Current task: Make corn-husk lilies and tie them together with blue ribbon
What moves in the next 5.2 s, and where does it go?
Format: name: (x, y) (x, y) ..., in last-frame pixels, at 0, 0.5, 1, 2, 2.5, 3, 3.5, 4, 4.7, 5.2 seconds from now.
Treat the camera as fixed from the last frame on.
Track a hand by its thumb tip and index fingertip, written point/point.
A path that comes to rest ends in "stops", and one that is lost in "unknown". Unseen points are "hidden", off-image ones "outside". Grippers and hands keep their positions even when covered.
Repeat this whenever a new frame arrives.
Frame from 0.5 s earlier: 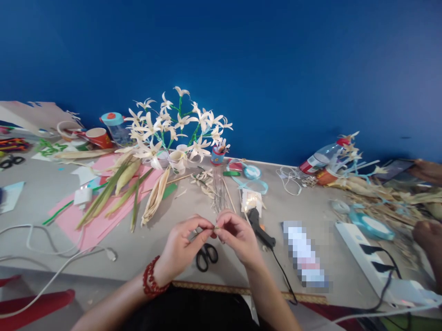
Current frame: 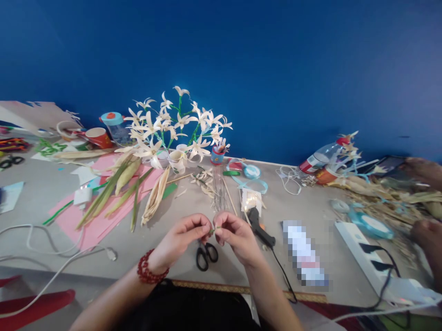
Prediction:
thin wire stem with green husk tip: (211, 231) (210, 229) (209, 227) (209, 224) (209, 222) (209, 222) (209, 222) (212, 226) (212, 228) (211, 230)
left hand: (209, 226)/(208, 235) (209, 223)/(210, 230) (209, 227)/(209, 229) (208, 227)/(205, 226) (208, 222)/(208, 226) (208, 223)/(207, 226) (209, 223)/(211, 226) (212, 226)/(212, 232) (213, 231)/(213, 236) (213, 232)/(213, 239)
right hand: (216, 230)/(218, 229) (215, 226)/(217, 225) (215, 222)/(217, 220) (215, 220)/(216, 220) (215, 219)/(217, 219) (213, 224)/(215, 220) (213, 221)/(216, 223) (215, 227)/(218, 226) (215, 231)/(215, 230) (216, 232)/(216, 232)

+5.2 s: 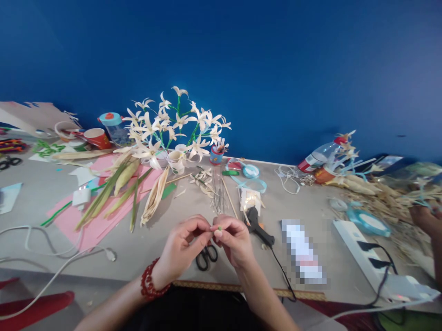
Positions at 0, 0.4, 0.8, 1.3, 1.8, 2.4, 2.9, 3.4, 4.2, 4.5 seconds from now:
thin wire stem with green husk tip: (210, 230) (211, 230) (211, 229) (211, 226) (212, 225) (214, 225) (218, 227) (213, 221) (212, 226) (212, 226)
left hand: (212, 232)/(212, 238) (213, 232)/(213, 238) (214, 231)/(213, 239) (213, 227)/(213, 233) (211, 227)/(212, 231) (212, 229)/(214, 233) (209, 232)/(216, 231) (205, 224)/(211, 225) (206, 229)/(211, 230) (205, 230)/(210, 231)
right hand: (215, 232)/(215, 232) (215, 230)/(217, 233) (215, 230)/(218, 233) (216, 224)/(216, 228) (215, 225)/(219, 227) (218, 226)/(219, 226) (241, 231)/(238, 220) (262, 235)/(258, 224) (266, 232)/(262, 224) (264, 228)/(262, 222)

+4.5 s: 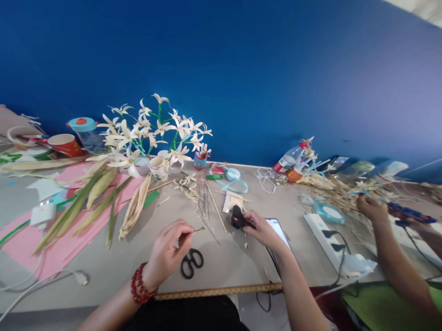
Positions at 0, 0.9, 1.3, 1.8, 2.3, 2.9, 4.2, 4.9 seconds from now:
thin wire stem with green husk tip: (195, 231) (196, 225) (197, 218) (196, 220) stops
black hot glue gun: (238, 219) (249, 211) (237, 233) (226, 241) (226, 242) (226, 243) (228, 245) (250, 222)
left hand: (189, 235)/(194, 236) (190, 228)/(194, 231) (191, 223)/(196, 223) (191, 226)/(196, 226) (191, 226)/(196, 227) (191, 227)/(197, 228) (191, 229)/(196, 229) (189, 226)/(191, 230)
right hand: (246, 227)/(243, 222) (249, 216)/(242, 219) (230, 239)/(224, 245) (222, 251)/(220, 249) (222, 250)/(221, 249) (222, 250)/(221, 253) (223, 251)/(223, 255) (241, 229)/(242, 226)

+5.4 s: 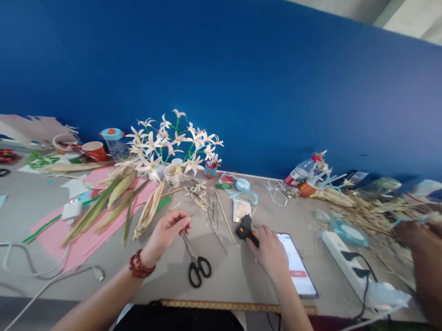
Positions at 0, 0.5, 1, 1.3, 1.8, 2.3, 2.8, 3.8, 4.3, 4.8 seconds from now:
thin wire stem with green husk tip: (191, 221) (193, 211) (193, 214) (196, 222) (200, 227) (199, 226) (200, 229) stops
left hand: (189, 217)/(190, 223) (189, 214)/(190, 217) (188, 218)/(190, 221) (192, 223)/(195, 226) (195, 228)/(198, 232) (195, 227)/(197, 232) (196, 229)/(198, 234) stops
right hand: (252, 236)/(252, 228) (204, 212)/(202, 207) (201, 213)/(200, 208) (205, 225)/(202, 216) (205, 227)/(204, 215) (201, 228)/(204, 225) (202, 232)/(204, 227) stops

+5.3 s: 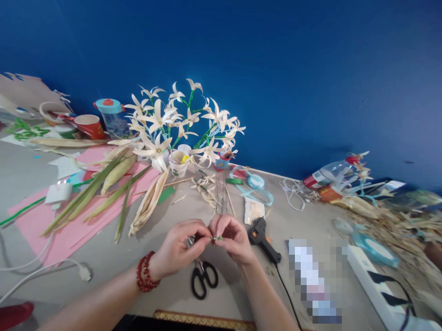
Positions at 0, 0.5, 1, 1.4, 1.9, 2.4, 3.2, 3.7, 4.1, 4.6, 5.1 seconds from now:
thin wire stem with green husk tip: (213, 238) (213, 239) (213, 239) (213, 238) (190, 201) (193, 206) (209, 226) (217, 246) (226, 260) stops
small curled corn-husk petal: hidden hidden hidden hidden hidden (208, 200) (217, 234) (223, 249) (231, 256) (247, 258) (243, 253)
left hand: (209, 237)/(209, 244) (208, 237)/(209, 244) (208, 237)/(208, 244) (208, 235)/(209, 243) (187, 204)/(188, 206) (193, 207)/(192, 211) (204, 226)/(204, 227) (215, 249)/(214, 249) (226, 262)/(223, 265) (222, 260)/(228, 264) (223, 261)/(230, 265)
right hand: (216, 244)/(220, 236) (216, 243)/(219, 237) (216, 244)/(219, 236) (215, 243)/(218, 235) (226, 209)/(224, 208) (210, 205)/(208, 206) (223, 239)/(223, 235) (234, 246)/(230, 244) (232, 263)/(234, 261) (244, 258)/(247, 262) (244, 256)/(244, 259)

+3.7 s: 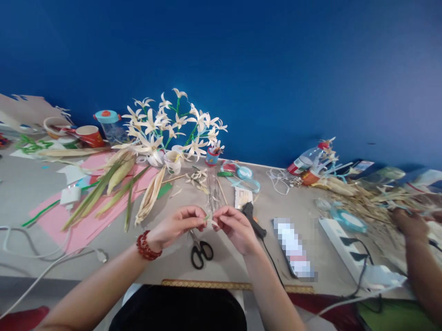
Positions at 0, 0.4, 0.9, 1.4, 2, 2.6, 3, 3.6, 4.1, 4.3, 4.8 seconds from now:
thin wire stem with green husk tip: (206, 219) (213, 227) stops
small curled corn-husk petal: (211, 221) (217, 225) (227, 223) (224, 219) stops
left hand: (204, 220)/(204, 221) (212, 227)/(210, 230) (209, 227)/(214, 229) (210, 227)/(215, 228) (211, 228)/(215, 230) (210, 227)/(214, 230) (211, 230)/(215, 231) (209, 229)/(213, 230) stops
right hand: (220, 218)/(217, 217) (217, 228)/(220, 228) (225, 223)/(227, 225) (225, 221)/(225, 223) (224, 223)/(224, 222) (225, 224)/(225, 221) (225, 225)/(223, 224) (227, 226)/(228, 217) (221, 225)/(220, 224) stops

